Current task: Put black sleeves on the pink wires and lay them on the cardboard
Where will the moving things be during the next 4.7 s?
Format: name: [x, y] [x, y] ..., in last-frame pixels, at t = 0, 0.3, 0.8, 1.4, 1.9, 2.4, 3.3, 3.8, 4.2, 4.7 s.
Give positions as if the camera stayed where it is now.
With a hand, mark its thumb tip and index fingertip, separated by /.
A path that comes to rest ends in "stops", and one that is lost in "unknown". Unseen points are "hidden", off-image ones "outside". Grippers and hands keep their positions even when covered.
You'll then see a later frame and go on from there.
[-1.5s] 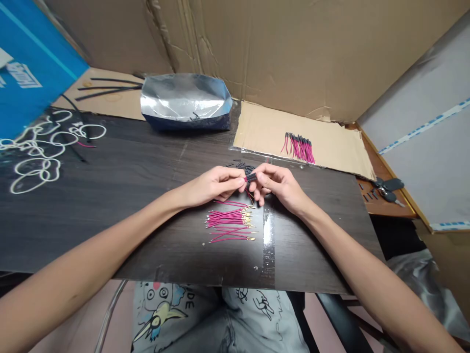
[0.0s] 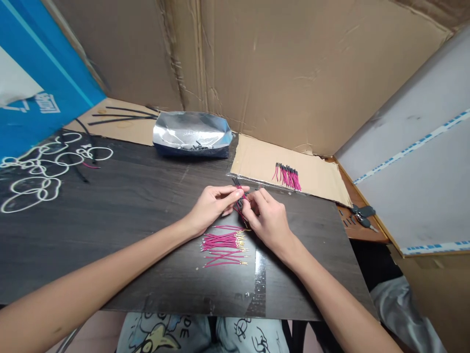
bunch of pink wires: [242, 195] [286, 175] [289, 177] hidden hidden hidden hidden hidden hidden hidden
bunch of pink wires: hidden [239, 220] [239, 220] [236, 217] [228, 226] [233, 225] [239, 219] [242, 212] [241, 213] [248, 213]
left hand: [247, 193]/[250, 193] [246, 196]/[249, 188] [243, 207]/[252, 204] [232, 232]/[224, 223] [234, 227]/[232, 224] [229, 221]/[227, 225] [241, 219]/[235, 221] [243, 212]/[239, 214] [245, 211]/[244, 215] [251, 213]/[244, 219]
right hand: [246, 202]/[245, 206] [287, 181]/[284, 187] [291, 180]/[292, 184] [247, 218]/[251, 217] [245, 227]/[242, 230] [247, 222]/[248, 224] [245, 220]/[248, 220] [247, 212]/[246, 216] [249, 209]/[248, 209] [250, 206]/[252, 210]

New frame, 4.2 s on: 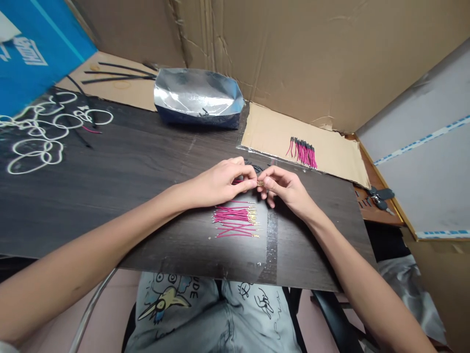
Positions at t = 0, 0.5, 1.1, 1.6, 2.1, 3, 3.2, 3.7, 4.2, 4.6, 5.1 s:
bunch of pink wires: [256, 183] [265, 182] [264, 182] [244, 154] [245, 163] [247, 172] [248, 173] [248, 176] [254, 183] [254, 177] [240, 163]
left hand: [256, 184]/[255, 188] [263, 186]/[255, 192] [262, 186]/[257, 192] [249, 157]/[241, 162] [250, 165]/[242, 172] [249, 175]/[244, 181] [250, 175]/[245, 181] [252, 179]/[246, 185] [257, 186]/[253, 190] [257, 180]/[250, 186] [248, 165]/[241, 169]
right hand: [262, 180]/[260, 182] [264, 177]/[264, 183] [264, 180]/[262, 182] [256, 177]/[261, 181] [260, 179]/[254, 180] [259, 175]/[258, 172] [258, 175]/[259, 171] [255, 180]/[257, 173] [258, 189]/[265, 186] [262, 178]/[261, 183] [240, 191]/[241, 189]

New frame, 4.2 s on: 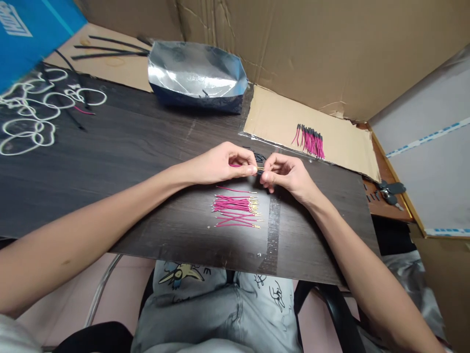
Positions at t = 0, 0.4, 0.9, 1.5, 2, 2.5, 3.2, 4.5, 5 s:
bunch of pink wires: [256, 170] [255, 163] [246, 146] [246, 159] [247, 160] [246, 162] [249, 170] [249, 165] [250, 165]
short black sleeve: [230, 176] [230, 176] [230, 176] [253, 164] [252, 165] [250, 168] [246, 174] hidden hidden
left hand: [259, 174]/[255, 179] [259, 168]/[251, 174] [250, 151]/[242, 156] [247, 165]/[243, 170] [245, 165]/[242, 172] [243, 167]/[243, 174] [250, 177]/[246, 182] [247, 171]/[246, 176] [248, 171]/[245, 176]
right hand: [260, 177]/[267, 175] [264, 166]/[264, 172] [240, 179]/[241, 177] [260, 161]/[263, 169] [259, 166]/[262, 170] [258, 169]/[258, 173] [253, 176]/[258, 173] [266, 168]/[264, 171] [266, 166]/[265, 170]

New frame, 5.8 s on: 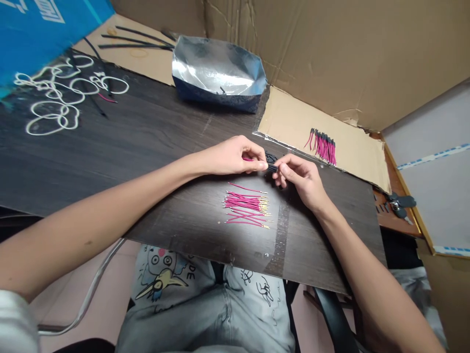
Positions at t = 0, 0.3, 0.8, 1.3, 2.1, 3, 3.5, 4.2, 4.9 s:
bunch of pink wires: [267, 166] [272, 154] [277, 151] [276, 148] [350, 148] [335, 154] hidden hidden hidden
bunch of pink wires: hidden hidden hidden hidden hidden [245, 193] [253, 191] [257, 179] [263, 168]
left hand: [268, 171]/[263, 175] [277, 158]/[270, 164] [285, 157]/[278, 162] [284, 150]/[278, 155] [268, 158]/[276, 157] [254, 182]/[251, 184] [250, 195]/[250, 196] [257, 185]/[254, 191] [264, 177]/[259, 180]
right hand: [280, 165]/[276, 170] [269, 169]/[271, 167] [270, 160]/[268, 172] [272, 161]/[270, 168] [343, 154]/[343, 162] [340, 155]/[341, 157] [284, 161]/[285, 158] [275, 169]/[276, 170] [275, 171]/[268, 167]

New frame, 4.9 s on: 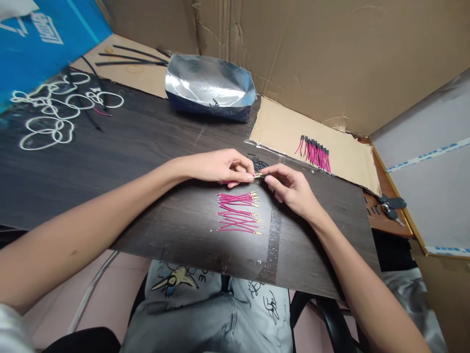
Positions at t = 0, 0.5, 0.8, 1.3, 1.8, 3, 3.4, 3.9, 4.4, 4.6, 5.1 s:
bunch of pink wires: [253, 176] [252, 178] [255, 180] [258, 173] [256, 172] [259, 173] [260, 175] [259, 178] [260, 174] [259, 159] [261, 164]
left hand: [254, 185]/[251, 188] [253, 183]/[249, 188] [256, 183]/[255, 187] [260, 175]/[256, 182] [261, 177]/[250, 180] [259, 181]/[251, 182] [261, 181]/[252, 184] [260, 180]/[253, 184] [262, 178]/[255, 182] [261, 164]/[255, 169] [262, 168]/[255, 173]
right hand: [265, 179]/[259, 175] [262, 180]/[257, 178] [260, 183]/[258, 180] [265, 177]/[266, 182] [260, 180]/[261, 182] [270, 173]/[271, 168] [265, 178]/[269, 168] [262, 179]/[271, 178] [265, 172]/[270, 180] [272, 166]/[272, 164] [278, 165]/[275, 169]

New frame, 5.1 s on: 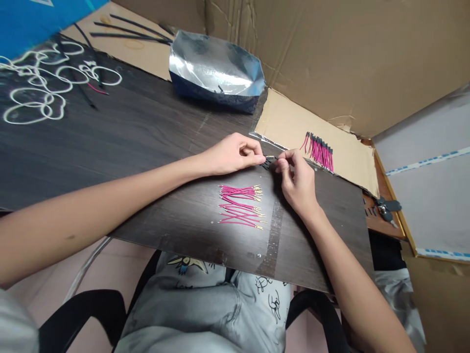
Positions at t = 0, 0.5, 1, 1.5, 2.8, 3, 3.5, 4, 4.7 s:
bunch of pink wires: [265, 158] [263, 165] [265, 166] [264, 163] [266, 161] [265, 164] [263, 171] stops
left hand: [266, 162]/[258, 166] [264, 168]/[257, 172] [269, 171]/[260, 173] [266, 165]/[262, 168] [274, 159]/[265, 165] [270, 162]/[265, 165] [271, 161]/[268, 154] [270, 156]/[264, 150] [270, 160]/[269, 151]
right hand: [282, 160]/[279, 164] [275, 164]/[273, 168] [273, 166]/[271, 166] [272, 162]/[272, 162] [261, 167]/[264, 176] [259, 169]/[263, 180] [256, 175]/[266, 184] [259, 170]/[263, 180] [259, 169]/[263, 181]

